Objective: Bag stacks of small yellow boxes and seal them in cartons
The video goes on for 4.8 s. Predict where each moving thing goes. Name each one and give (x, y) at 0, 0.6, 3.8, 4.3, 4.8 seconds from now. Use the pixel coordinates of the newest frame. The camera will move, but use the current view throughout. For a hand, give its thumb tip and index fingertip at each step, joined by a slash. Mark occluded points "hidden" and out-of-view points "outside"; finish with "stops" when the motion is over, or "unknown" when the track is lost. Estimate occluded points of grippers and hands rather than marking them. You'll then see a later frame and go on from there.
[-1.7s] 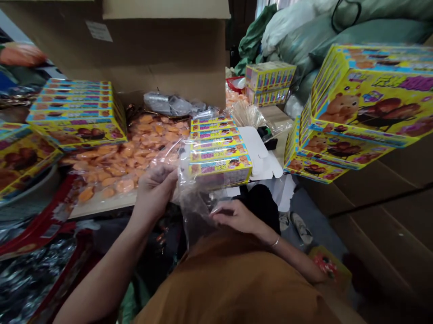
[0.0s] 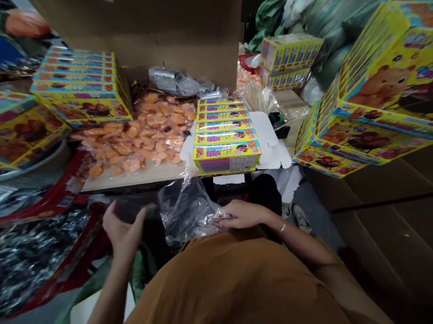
clear plastic bag: (188, 212) (192, 198) (239, 215) (235, 218) (229, 224)
stack of small yellow boxes: (225, 137) (225, 137) (222, 155) (231, 140) (231, 140)
left hand: (159, 206)/(150, 204) (187, 161)/(174, 177) (221, 203)/(221, 200) unknown
right hand: (215, 224)/(217, 230) (228, 192)/(223, 187) (252, 126)/(252, 114) unknown

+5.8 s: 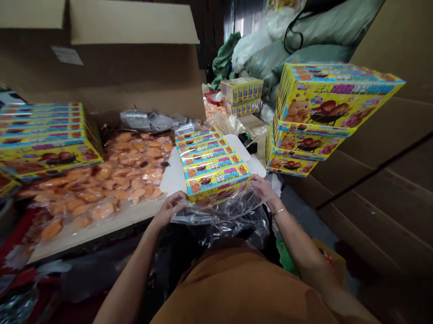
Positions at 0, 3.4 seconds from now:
clear plastic bag: (223, 216) (173, 80)
stack of small yellow boxes: (211, 167) (175, 69)
left hand: (190, 204)/(185, 205) (158, 109)/(157, 120)
right hand: (249, 183)/(249, 182) (220, 55)/(224, 67)

